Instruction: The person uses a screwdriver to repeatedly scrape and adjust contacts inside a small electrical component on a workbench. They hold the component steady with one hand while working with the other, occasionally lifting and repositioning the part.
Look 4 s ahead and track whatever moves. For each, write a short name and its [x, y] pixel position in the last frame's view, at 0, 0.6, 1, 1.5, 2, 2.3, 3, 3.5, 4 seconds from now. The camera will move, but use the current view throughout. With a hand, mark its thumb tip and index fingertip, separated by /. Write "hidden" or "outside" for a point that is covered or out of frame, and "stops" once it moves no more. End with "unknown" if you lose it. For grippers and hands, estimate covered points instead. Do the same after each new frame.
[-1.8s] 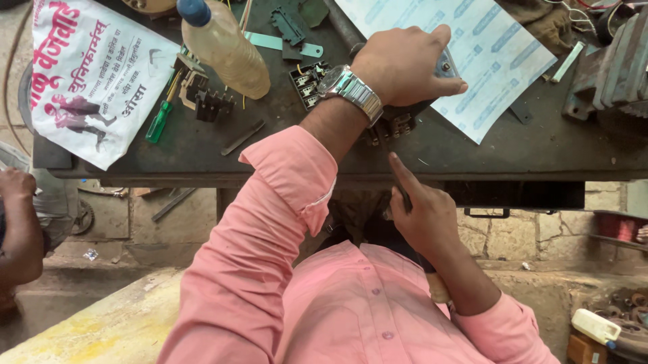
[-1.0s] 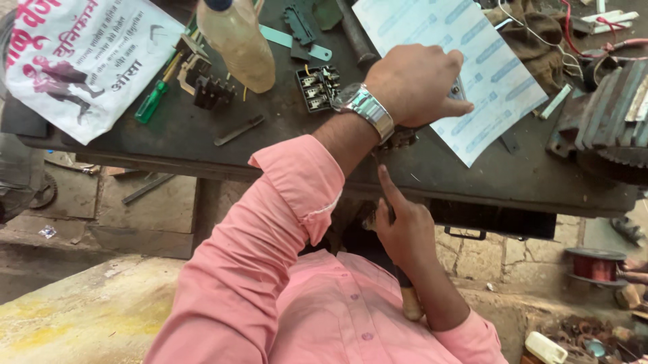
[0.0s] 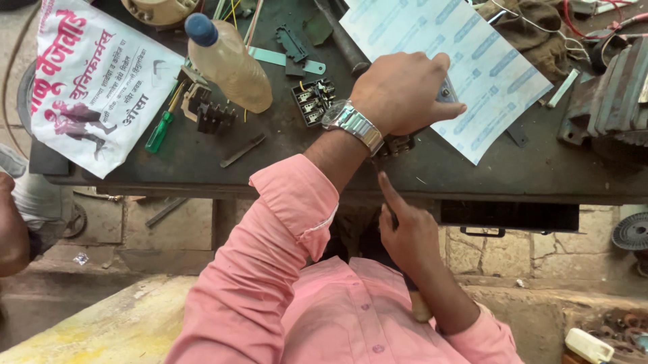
long metal file with wooden handle: [396, 222] [398, 227] [413, 220] [405, 220] [398, 218] [398, 217] [398, 210] [403, 220] [417, 236]
right hand: [382, 204]/[381, 164] [382, 206]/[383, 167] [397, 212]/[399, 171] [389, 211]/[387, 172] [386, 206]/[382, 168] [385, 206]/[382, 168] [386, 207]/[385, 169] [387, 206]/[386, 167] [400, 228]/[407, 185]

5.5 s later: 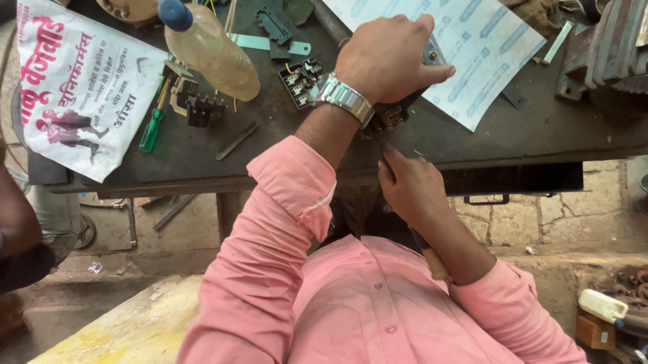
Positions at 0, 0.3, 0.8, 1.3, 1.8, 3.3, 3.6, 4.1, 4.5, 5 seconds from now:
long metal file with wooden handle: [401, 196] [402, 203] [401, 205] [402, 204] [402, 202] [405, 209] [405, 208] [404, 204] [402, 202] [405, 213]
right hand: [381, 165]/[385, 149] [380, 164]/[385, 152] [378, 166]/[384, 158] [380, 165]/[387, 153] [379, 163]/[386, 156] [382, 165]/[387, 152] [382, 164]/[390, 157] [381, 161]/[388, 151] [379, 160]/[385, 151] [383, 171]/[390, 163]

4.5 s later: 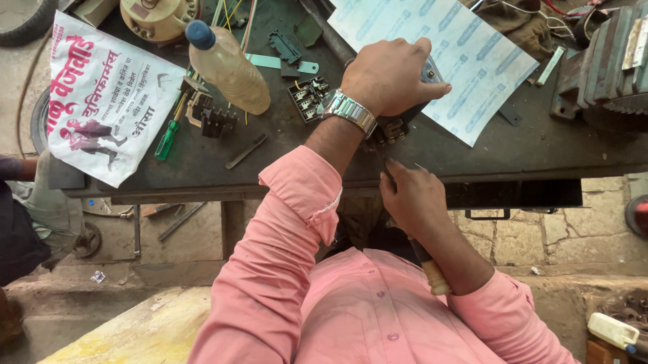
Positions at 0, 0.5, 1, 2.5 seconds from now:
right hand: [381, 175]/[387, 166] [384, 185]/[392, 178] [391, 177]/[402, 175] [387, 171]/[394, 165]

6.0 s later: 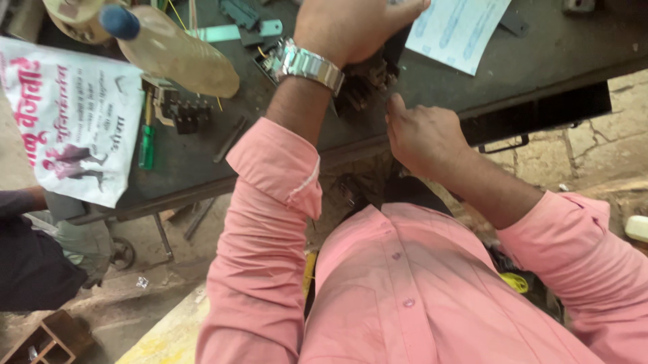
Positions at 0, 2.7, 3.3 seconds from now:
left hand: [421, 7]/[387, 3] outside [418, 6]/outside

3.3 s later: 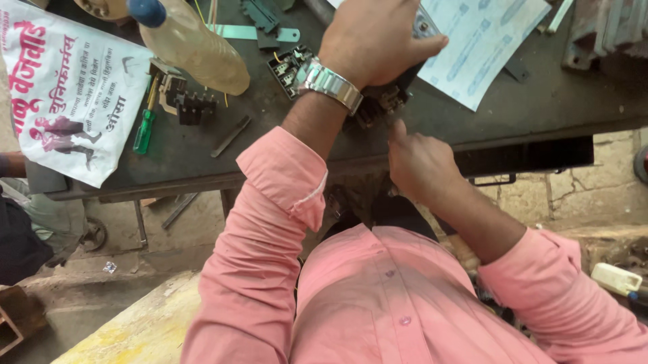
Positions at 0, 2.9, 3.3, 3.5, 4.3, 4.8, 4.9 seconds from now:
long metal file with wooden handle: [425, 182] [419, 184] [411, 180] [403, 173] [402, 180] [401, 176] [397, 176]
black electrical contactor with metal base plate: [390, 76] [371, 81] [383, 78] [389, 79] [402, 68] stops
left hand: [443, 40]/[413, 8] [398, 68]/[370, 33] [400, 65]/[375, 25] [404, 69]/[383, 27] [420, 50]/[398, 17] stops
right hand: [394, 142]/[401, 129] [405, 161]/[405, 156] [393, 155]/[395, 148] [391, 153]/[392, 145] [388, 150]/[391, 143] stops

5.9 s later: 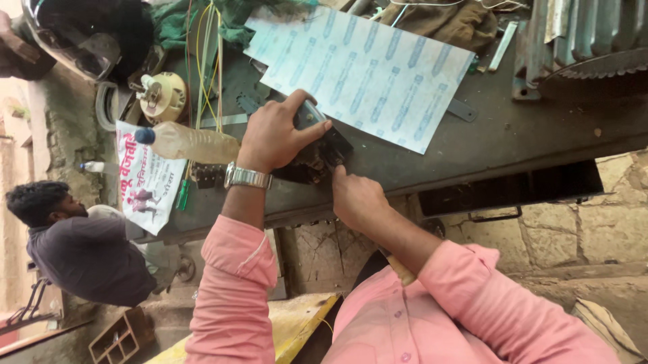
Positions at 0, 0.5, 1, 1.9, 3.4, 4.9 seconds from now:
long metal file with wooden handle: [360, 211] [361, 209] [359, 219] [354, 210] [356, 206] [378, 216]
right hand: [345, 190]/[346, 181] [346, 191]/[346, 183] [340, 196]/[342, 185] [338, 196]/[339, 184] [338, 173]/[338, 184] [360, 194]/[361, 186]

